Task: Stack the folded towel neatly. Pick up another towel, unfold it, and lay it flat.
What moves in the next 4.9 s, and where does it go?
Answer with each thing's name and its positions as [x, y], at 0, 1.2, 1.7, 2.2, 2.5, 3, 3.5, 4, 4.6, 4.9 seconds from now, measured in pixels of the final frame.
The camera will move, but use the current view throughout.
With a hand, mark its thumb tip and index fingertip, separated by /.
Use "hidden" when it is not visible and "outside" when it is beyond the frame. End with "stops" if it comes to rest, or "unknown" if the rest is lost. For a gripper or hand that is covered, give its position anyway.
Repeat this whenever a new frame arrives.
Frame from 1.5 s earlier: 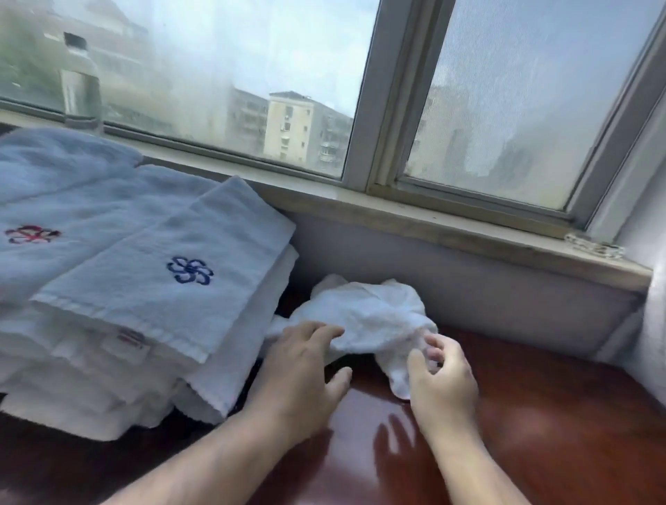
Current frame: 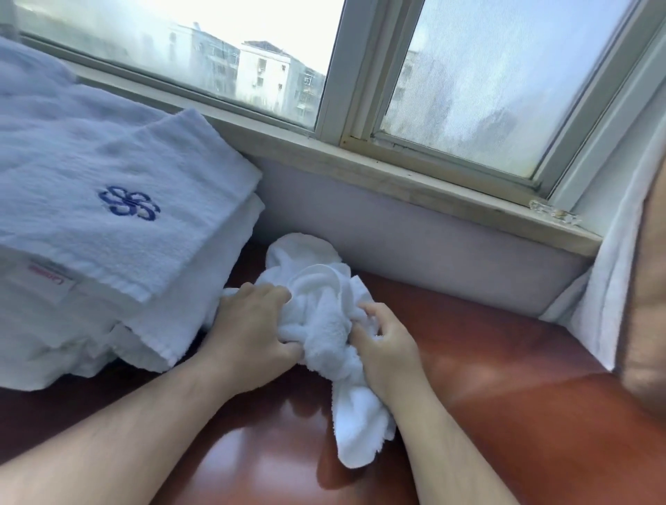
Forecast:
white towel with small red emblem: [325, 323] [431, 487] outside [421, 387] [479, 272] outside [463, 476] [422, 489] [434, 423] [476, 473]
left hand: [292, 343]/[277, 328] [317, 108]/[213, 48] [270, 460]/[226, 471] [321, 368]/[348, 328] [360, 268]/[391, 241] [349, 493]/[354, 437] [472, 457]/[433, 381] [361, 366]/[364, 346] [266, 434]/[268, 345] outside/[233, 391]

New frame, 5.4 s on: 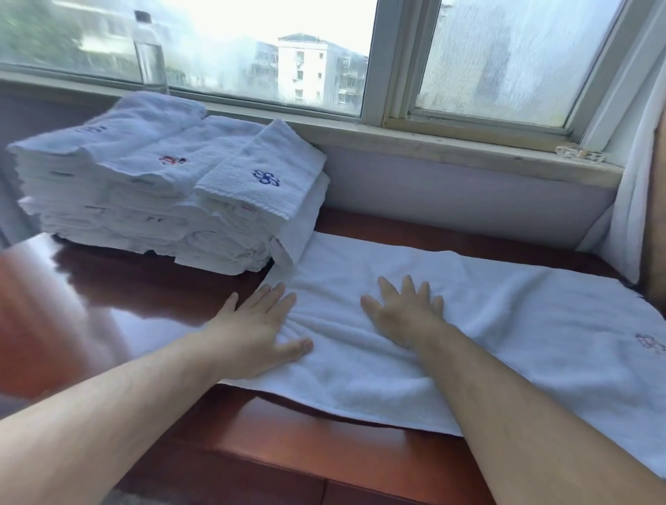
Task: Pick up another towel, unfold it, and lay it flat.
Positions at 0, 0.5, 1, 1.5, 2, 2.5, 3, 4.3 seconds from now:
white towel with small red emblem: [458, 328] [471, 348] [427, 310] [442, 309] [427, 313] [438, 311] [420, 321] [472, 359]
left hand: [309, 341]/[294, 290] [403, 291]/[393, 262] [542, 344]/[524, 308] [539, 341]/[525, 306] [540, 340]/[526, 304] [542, 338]/[531, 310] [535, 359]/[524, 319] [291, 383]/[283, 375]
right hand: [368, 297]/[381, 278] [511, 292]/[520, 310] [636, 360]/[647, 349] outside outside outside [609, 366]/[633, 352] [311, 414]/[325, 413]

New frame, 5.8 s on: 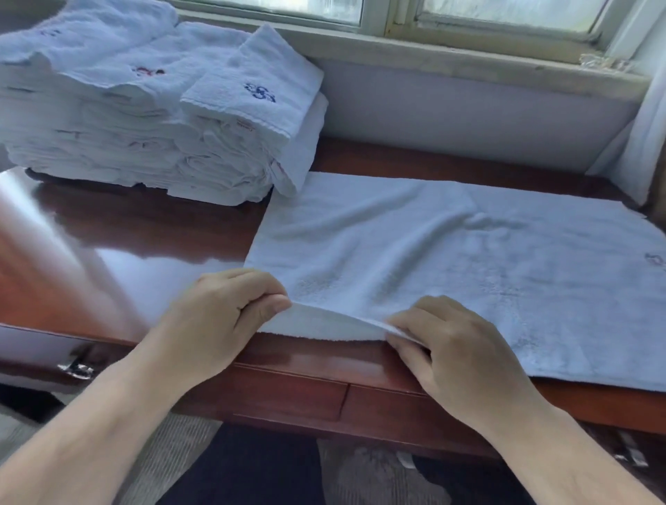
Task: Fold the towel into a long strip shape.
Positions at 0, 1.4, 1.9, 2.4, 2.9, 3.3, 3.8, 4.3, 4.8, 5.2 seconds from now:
white towel with small red emblem: [473, 271] [446, 248] [438, 242] [442, 247] [478, 252] [428, 248] [443, 241] [436, 236] [430, 253] [416, 268]
left hand: [290, 296]/[282, 309] [291, 216]/[274, 220] [295, 213]/[274, 207] [358, 254]/[349, 218] [346, 255]/[346, 215] [567, 299]/[564, 258] [595, 245]/[569, 250] [566, 246]/[557, 243] [550, 233]/[522, 235] [522, 230]/[496, 238]
right hand: [390, 340]/[389, 332] [408, 238]/[420, 245] [399, 229]/[412, 233] [426, 238]/[436, 236] [512, 271]/[518, 251] [628, 345]/[593, 298] outside outside outside outside

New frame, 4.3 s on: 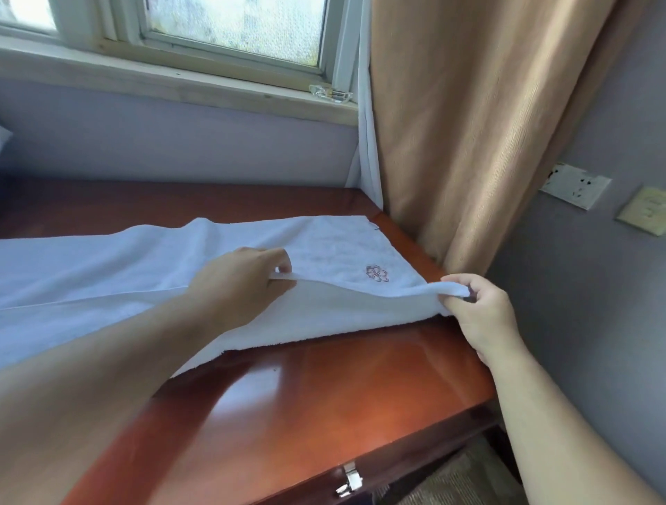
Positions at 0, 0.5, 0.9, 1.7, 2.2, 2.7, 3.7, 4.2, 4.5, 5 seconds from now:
white towel with small red emblem: [182, 286] [196, 297] [184, 318] [170, 329] [185, 306] [217, 286] [213, 290] [219, 288] [218, 287] [201, 278]
left hand: [291, 273]/[285, 272] [285, 260]/[262, 268] [262, 262]/[239, 275] [210, 248]/[218, 251] [137, 305]/[135, 270] outside outside outside [10, 230]/[4, 219] outside
right hand: [437, 294]/[437, 281] [423, 250]/[432, 268] [419, 242]/[416, 257] [352, 241]/[354, 247] [324, 270]/[350, 252] [89, 272]/[126, 242] [80, 265]/[100, 239] [80, 266]/[99, 241] [93, 262]/[105, 235] [110, 226]/[119, 223]

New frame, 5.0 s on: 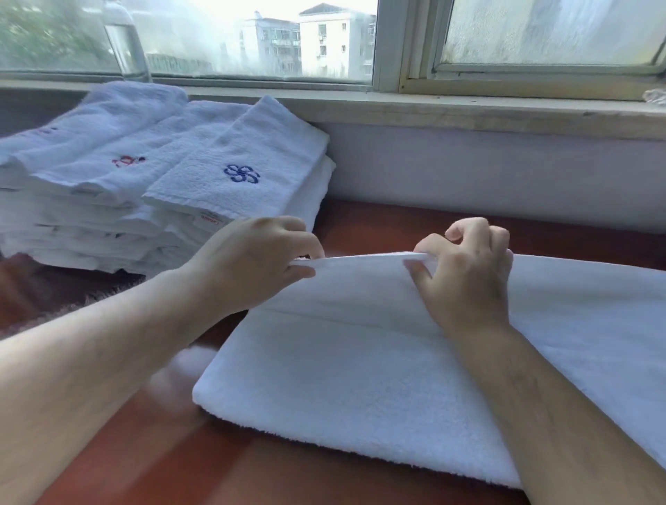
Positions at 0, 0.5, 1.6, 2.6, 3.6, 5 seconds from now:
white towel with small red emblem: [520, 349] [557, 382] [479, 387] [535, 413] [519, 374] [519, 403]
left hand: [316, 267]/[323, 259] [274, 346]/[291, 339] [566, 327]/[543, 313] [607, 326]/[616, 333] [620, 417]/[648, 407] [219, 372]/[291, 348]
right hand: [416, 260]/[424, 259] [426, 351]/[427, 347] outside outside outside [355, 366]/[376, 323]

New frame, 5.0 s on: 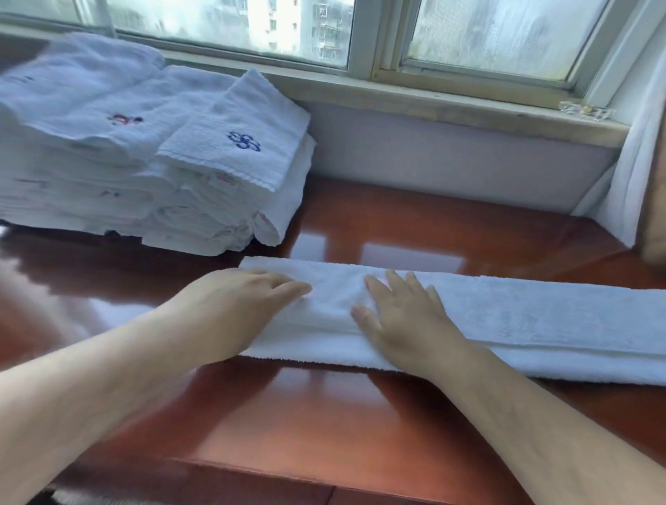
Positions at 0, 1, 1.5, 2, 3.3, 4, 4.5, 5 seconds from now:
white towel with small red emblem: [479, 318] [483, 322] [480, 330] [483, 331] [464, 324] [535, 348] [542, 359] [543, 356]
left hand: [242, 313]/[302, 293] [311, 285]/[305, 257] [268, 300]/[228, 232] [258, 282]/[274, 269] [468, 197]/[516, 212] [579, 299]/[587, 275] [606, 319]/[582, 283] [596, 325]/[553, 269]
right hand: [357, 304]/[367, 275] [375, 296]/[383, 268] [367, 302]/[379, 272] [365, 302]/[375, 272] [535, 253]/[526, 259] outside outside [602, 304]/[590, 287]

